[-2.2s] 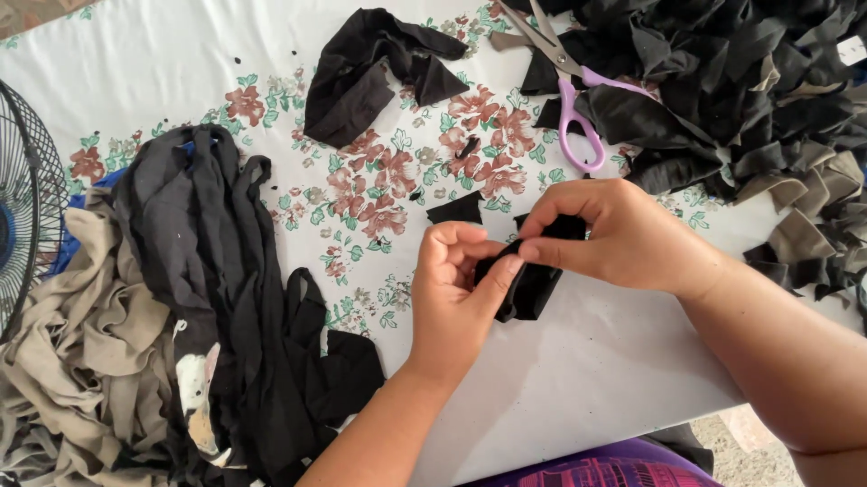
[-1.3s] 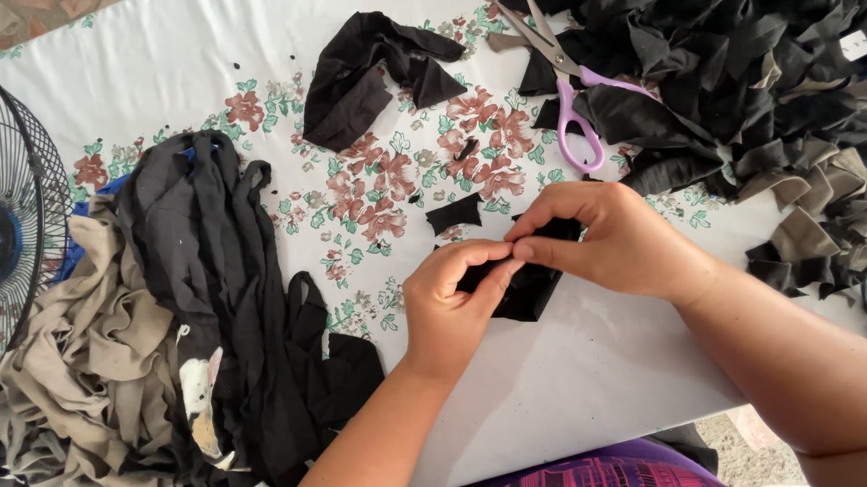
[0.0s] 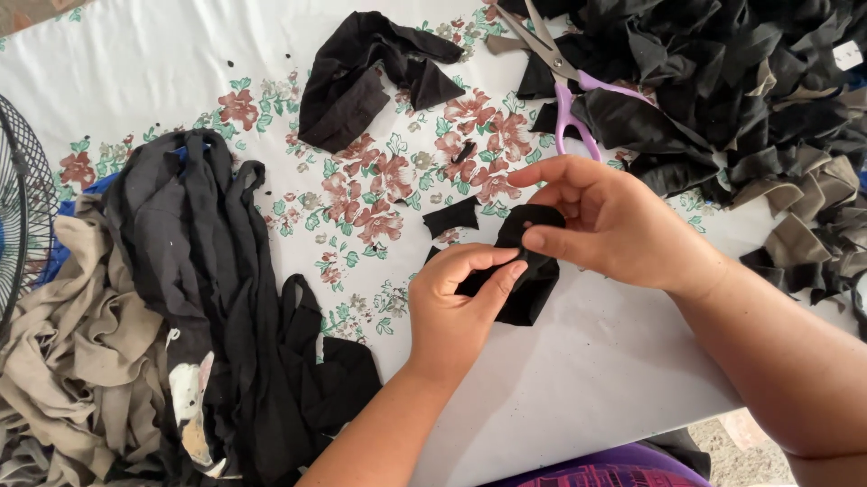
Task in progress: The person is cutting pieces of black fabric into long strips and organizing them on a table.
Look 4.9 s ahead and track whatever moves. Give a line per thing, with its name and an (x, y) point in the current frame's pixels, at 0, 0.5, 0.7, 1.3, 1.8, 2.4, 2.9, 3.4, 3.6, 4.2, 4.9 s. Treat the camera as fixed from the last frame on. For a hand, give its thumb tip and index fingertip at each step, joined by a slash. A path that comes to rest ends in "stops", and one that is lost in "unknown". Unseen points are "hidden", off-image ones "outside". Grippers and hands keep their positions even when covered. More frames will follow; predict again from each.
long black fabric strip: (528, 268) (516, 276) (516, 278) (515, 282) (530, 246) (605, 126) (489, 175) (515, 233) (516, 244) (516, 259) (513, 250)
left hand: (520, 270)/(512, 257) (507, 267)/(502, 255) (508, 267)/(499, 257) (495, 267)/(485, 259) (503, 267)/(499, 259) (438, 238)/(447, 214) (404, 219)/(399, 214) (470, 251)/(465, 236) (475, 255)/(474, 242) (496, 255)/(481, 226) (497, 246)/(488, 233)
right hand: (536, 230)/(519, 180) (527, 251)/(514, 209) (527, 252)/(520, 212) (525, 259)/(515, 238) (626, 115)/(615, 126) (724, 63)/(716, 73) (547, 215)/(528, 137) (527, 302)/(567, 295) (527, 246)/(525, 229) (519, 239)/(512, 241) (528, 228)/(502, 211)

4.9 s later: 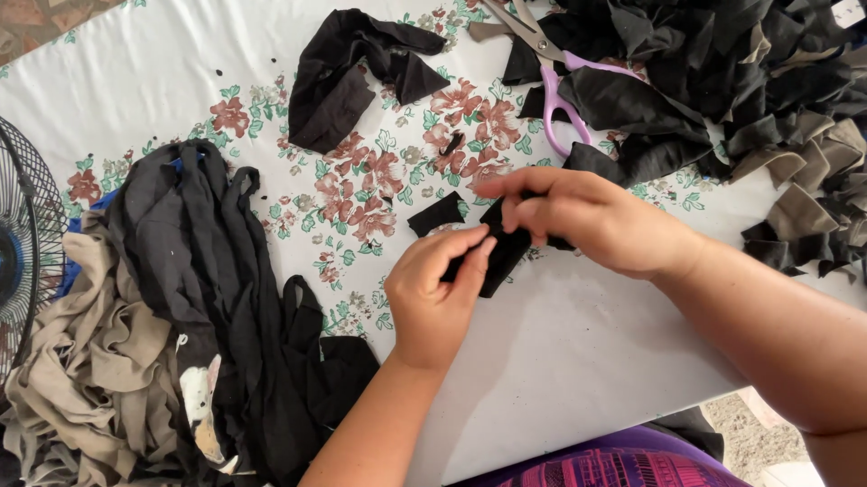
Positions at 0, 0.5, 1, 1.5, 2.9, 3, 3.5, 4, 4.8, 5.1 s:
long black fabric strip: (507, 246) (501, 252) (500, 247) (504, 249) (502, 228) (499, 231) (504, 244) (498, 229) (510, 240) (509, 250)
left hand: (490, 244)/(479, 231) (482, 238)/(473, 236) (471, 237)/(449, 241) (494, 245)/(480, 236) (478, 257)/(472, 242) (473, 255)/(467, 243) (491, 265)/(477, 260) (480, 259)/(469, 249) (498, 260)/(485, 258) (500, 256)/(484, 252)
right hand: (520, 223)/(495, 208) (510, 229)/(496, 212) (513, 209)/(493, 191) (511, 216)/(500, 206) (503, 264)/(510, 257) (503, 274)/(500, 262) (519, 257)/(515, 251) (510, 262)/(511, 252) (529, 228)/(530, 222) (515, 229)/(513, 225)

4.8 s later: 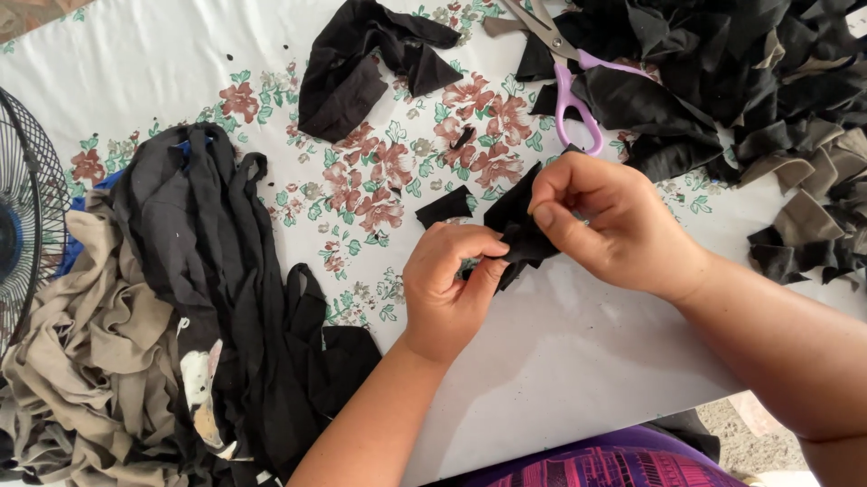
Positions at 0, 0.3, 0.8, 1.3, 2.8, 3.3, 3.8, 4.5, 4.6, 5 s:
long black fabric strip: (522, 233) (520, 242) (519, 252) (522, 238) (531, 253) (555, 150) (520, 203) (528, 229) (536, 228) (563, 181)
left hand: (508, 252)/(496, 249) (510, 248)/(495, 243) (502, 246)/(493, 238) (496, 237)/(489, 227) (487, 242)/(514, 216) (430, 220)/(433, 209) (450, 227)/(458, 218) (477, 225)/(468, 212) (469, 217)/(458, 199) (455, 211)/(460, 188)
right hand: (540, 221)/(542, 215) (527, 222)/(525, 217) (522, 233)/(526, 221) (549, 198)/(550, 196) (523, 232)/(523, 217) (726, 14)/(715, 36) (578, 172)/(558, 148) (529, 193)/(536, 202) (549, 169)/(548, 192) (611, 92)/(607, 110)

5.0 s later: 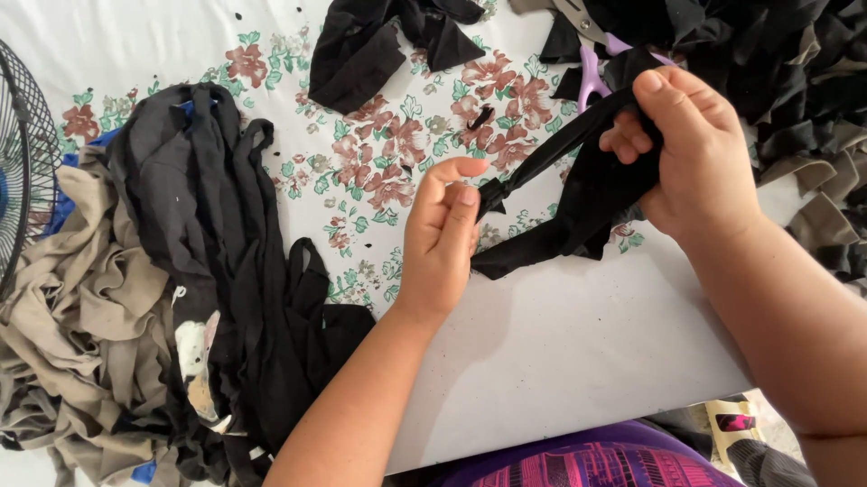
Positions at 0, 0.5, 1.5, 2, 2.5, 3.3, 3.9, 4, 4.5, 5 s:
long black fabric strip: (589, 169) (612, 166) (451, 144) (385, 204) (350, 247) (187, 148) (268, 262) (246, 202) (228, 240) (228, 240)
small black fabric scrap: (470, 193) (470, 193) (470, 193) (470, 193) (470, 193) (470, 193) (470, 193) (519, 190) (456, 143) (586, 200)
left hand: (475, 193)/(481, 170) (525, 223)/(538, 225) (263, 176)/(271, 136) (246, 187)/(237, 145) (212, 187)/(198, 143) outside (243, 101)/(168, 65) (274, 131)/(213, 96) (268, 135)/(205, 97) (268, 138)/(228, 121)
right hand: (647, 80)/(642, 99) (697, 41)/(689, 73) (573, 171)/(577, 148) (500, 193)/(470, 156) (460, 279)/(446, 188) (463, 182)/(458, 164) (501, 275)/(479, 251) (537, 225)/(511, 206) (426, 172)/(443, 104) (585, 212)/(580, 203)

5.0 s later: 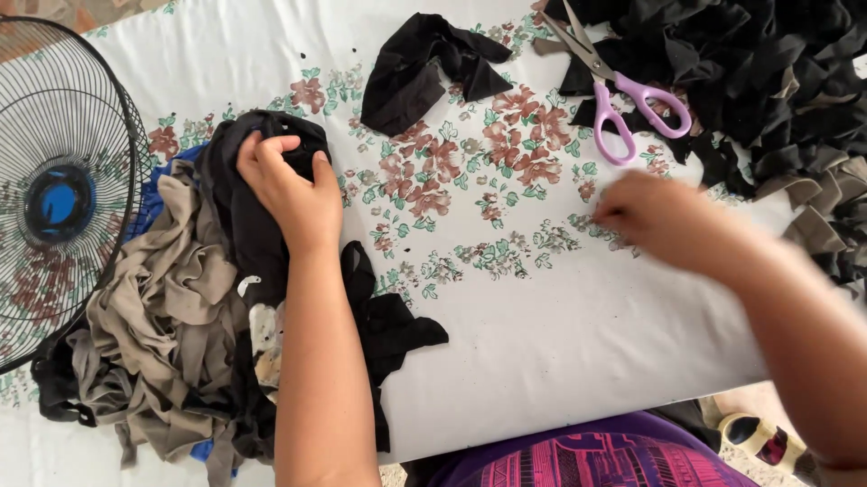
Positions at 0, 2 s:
left hand: (321, 154)/(292, 138) (383, 159)/(431, 156)
right hand: (605, 223)/(600, 216) outside

